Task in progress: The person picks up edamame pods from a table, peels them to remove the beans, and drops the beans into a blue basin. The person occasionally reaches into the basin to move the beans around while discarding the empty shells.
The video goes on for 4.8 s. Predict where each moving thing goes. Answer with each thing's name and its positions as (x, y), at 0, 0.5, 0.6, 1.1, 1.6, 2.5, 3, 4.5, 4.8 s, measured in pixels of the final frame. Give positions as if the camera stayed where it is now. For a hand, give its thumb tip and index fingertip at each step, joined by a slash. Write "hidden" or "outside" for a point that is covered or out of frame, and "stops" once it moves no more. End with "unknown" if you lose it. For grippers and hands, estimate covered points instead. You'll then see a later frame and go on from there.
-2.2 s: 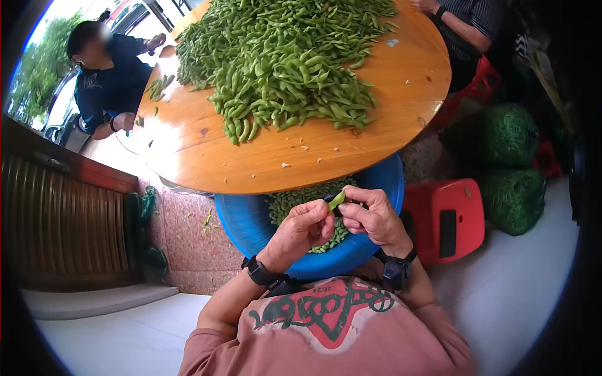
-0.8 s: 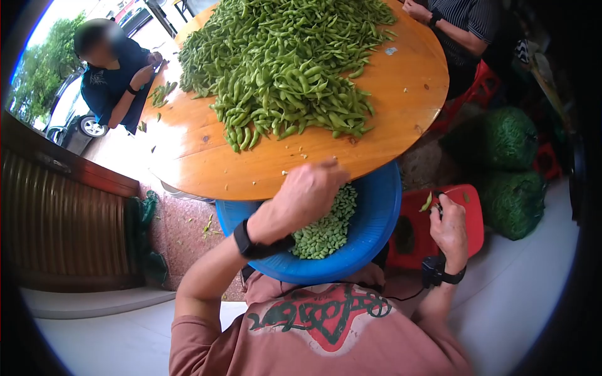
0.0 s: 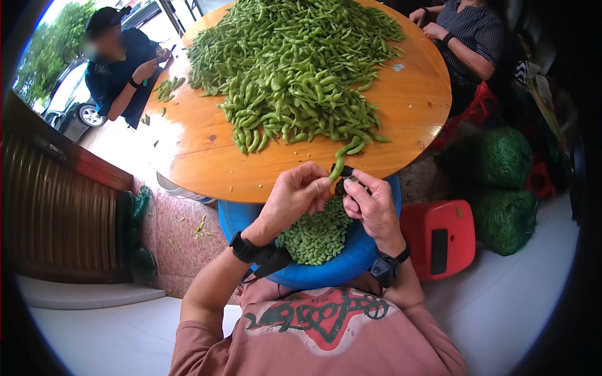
small black peeling tool: (350, 179) (349, 196) (349, 206) (349, 211) (328, 207) (400, 220) (397, 204) (348, 214) (336, 203)
green edamame pod: (337, 168) (340, 195) (343, 209) (333, 209) (315, 206) (382, 222) hidden hidden hidden
green edamame pod: hidden hidden hidden hidden hidden hidden hidden (331, 214) (325, 203)
left hand: (327, 180)/(330, 186) (327, 204)/(326, 205) (326, 210)/(332, 214) (330, 210)/(329, 207) (318, 210)/(327, 206) (330, 225)/(334, 221) (331, 152)/(327, 147) (329, 213)/(338, 205) (336, 220)/(333, 216)
right hand: (347, 181)/(340, 181) (348, 198)/(340, 197) (352, 206)/(344, 206) (341, 217)/(340, 212) (328, 217)/(327, 208) (395, 223)/(392, 224) (393, 204)/(390, 203) (340, 218)/(339, 213) (335, 216)/(336, 207)

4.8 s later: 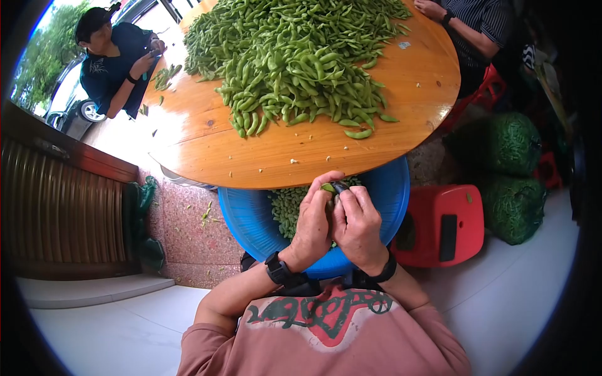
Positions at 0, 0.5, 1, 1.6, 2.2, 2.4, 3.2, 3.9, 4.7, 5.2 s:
small black peeling tool: (340, 188) (369, 195) (429, 186) (358, 178) (366, 184) (363, 187) (358, 188) (361, 190) (360, 196) (330, 193)
green edamame pod: (328, 188) (355, 197) hidden hidden hidden hidden hidden hidden hidden hidden
green edamame pod: (358, 134) (358, 134) (358, 134) (349, 176) (351, 187) (349, 194) (348, 180) (350, 187) (335, 197) (326, 203)
left hand: (340, 206)/(337, 202) (344, 209)/(348, 209) (352, 135)/(354, 131) (338, 186)/(336, 188) (338, 196)/(341, 191) (336, 200)/(340, 198) (334, 188)/(337, 187) (345, 191)/(346, 182) (332, 195)/(339, 195) (325, 193)/(331, 191)
right hand: (339, 202)/(340, 192) (371, 198)/(365, 202) (426, 187)/(426, 186) (356, 184)/(348, 181) (363, 191)/(356, 190) (359, 193)/(353, 193) (354, 194)/(345, 192) (354, 198)/(349, 193) (344, 207)/(348, 198) (336, 212)/(333, 194)

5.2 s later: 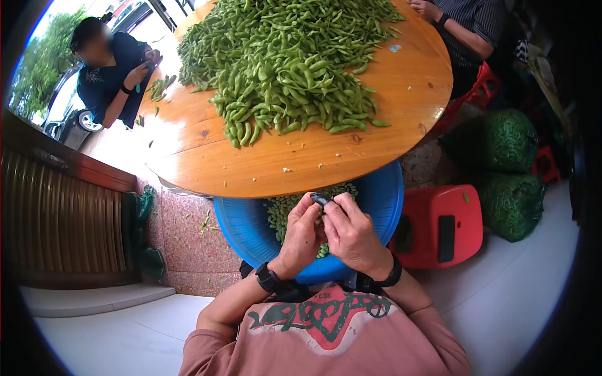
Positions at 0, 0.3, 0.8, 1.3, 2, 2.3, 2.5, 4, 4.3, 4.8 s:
small black peeling tool: (322, 200) (346, 196) (351, 192) (442, 211) (400, 175) (357, 192) (354, 192) (355, 204) (354, 212) (416, 219)
green edamame pod: (319, 211) (328, 204) (335, 209) (424, 225) hidden hidden hidden hidden hidden hidden
green edamame pod: (380, 123) (380, 123) (380, 123) (380, 123) (374, 166) (345, 182) (343, 181) (340, 204) (339, 208) (405, 214)
left hand: (317, 200)/(324, 198) (322, 202)/(330, 204) (329, 220)/(330, 218) (370, 153)/(369, 151) (374, 177)/(362, 173) (340, 196)/(338, 194) (336, 195)/(335, 192) (331, 209)/(328, 201) (339, 217)/(338, 201) (337, 226)/(350, 204)
right hand: (328, 219)/(325, 201) (339, 204)/(335, 191) (344, 203)/(338, 192) (434, 221)/(435, 213) (402, 182)/(396, 181) (354, 195)/(345, 191) (349, 198)/(343, 194) (349, 210)/(343, 211) (347, 218)/(345, 217) (411, 217)/(410, 213)

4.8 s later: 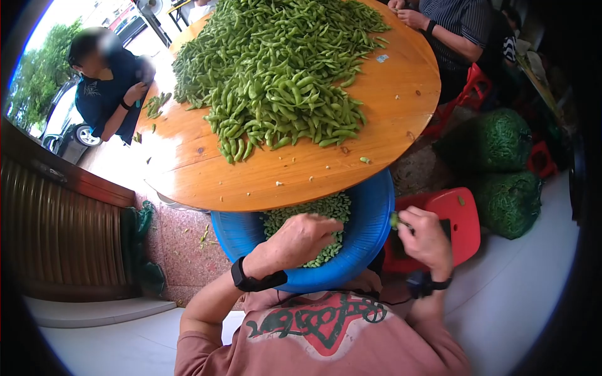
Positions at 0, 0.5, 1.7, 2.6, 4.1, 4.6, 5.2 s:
small black peeling tool: (406, 225) (424, 211) (342, 205) (436, 212) (380, 218) (383, 210) (339, 221)
short green edamame pod: (365, 160) hidden (331, 204) hidden hidden hidden hidden
green edamame pod: hidden hidden hidden hidden hidden (366, 221) (324, 220)
left hand: (329, 235)/(340, 214) (336, 197)/(339, 186) (317, 203)/(321, 214) (255, 153)/(251, 127) (343, 202)/(344, 195) (355, 231)/(354, 222) (324, 232)/(317, 231)
right hand: (402, 223)/(401, 219) (422, 214)/(424, 211) (339, 208)/(331, 208) (434, 217)/(433, 210) (379, 222)/(380, 216) (378, 216)/(377, 213) (332, 226)/(327, 227)

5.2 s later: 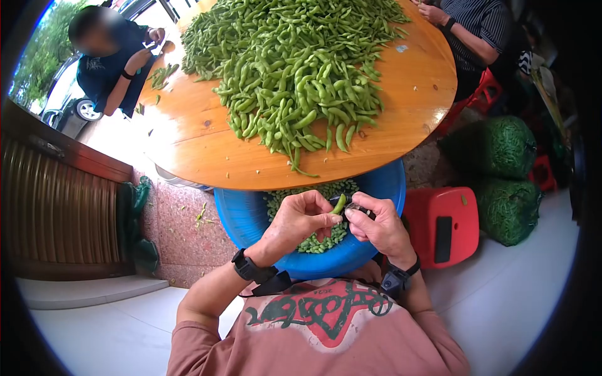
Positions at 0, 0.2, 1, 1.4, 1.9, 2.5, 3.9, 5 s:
small black peeling tool: (354, 207) (354, 206) (366, 196) (352, 207) (351, 206) (352, 207) (357, 195) (348, 197)
green edamame pod: (339, 205) (341, 207) (329, 198) (337, 208) (336, 212) (338, 208) (342, 203) hidden
green edamame pod: (328, 138) (328, 138) (328, 138) (328, 138) (328, 138) (328, 138) (328, 138) (336, 188)
left hand: (338, 217)/(330, 215) (336, 219)/(330, 219) (328, 203)/(331, 197) (331, 215)/(333, 212) (337, 219)/(336, 220) (336, 207)/(328, 216) (331, 220)/(341, 214) (330, 198)/(323, 198)
right hand: (347, 212)/(341, 212) (350, 213)/(343, 213) (357, 205)/(354, 204) (348, 213)/(344, 214) (346, 214)/(343, 216) (348, 212)/(348, 208) (355, 201)/(350, 201) (342, 199)/(334, 200)

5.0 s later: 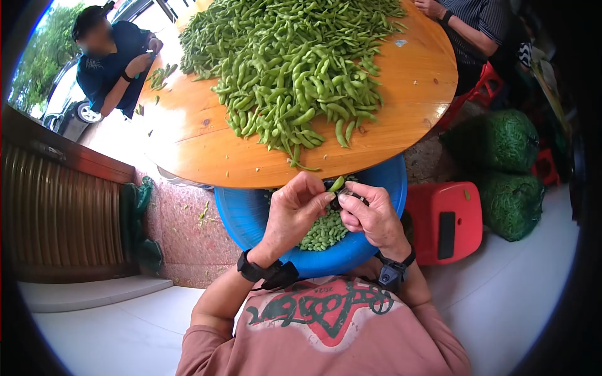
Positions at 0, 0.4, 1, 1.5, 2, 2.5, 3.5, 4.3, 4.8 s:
small black peeling tool: (348, 194) (346, 206) (347, 211) (341, 196) (445, 206) (400, 187) (350, 198) (331, 190) (345, 202)
green edamame pod: (336, 185) (339, 206) (334, 211) (332, 196) hidden hidden hidden hidden hidden
green edamame pod: (340, 133) (340, 133) (340, 133) (340, 133) (340, 133) (337, 133) (335, 198) (315, 197) (325, 207)
left hand: (330, 195)/(323, 195) (331, 208)/(332, 194) (333, 214)/(338, 206) (334, 207)/(344, 200) (354, 163)/(347, 155) (330, 146)/(331, 131) (340, 204)/(335, 192) (329, 206)/(332, 204) (329, 200)/(334, 202)
right hand: (342, 196)/(334, 197) (348, 209)/(341, 211) (345, 216)/(345, 213) (343, 205)/(342, 200) (443, 209)/(441, 198) (396, 189)/(396, 187) (346, 204)/(340, 203) (333, 205)/(330, 199) (344, 206)/(344, 209)

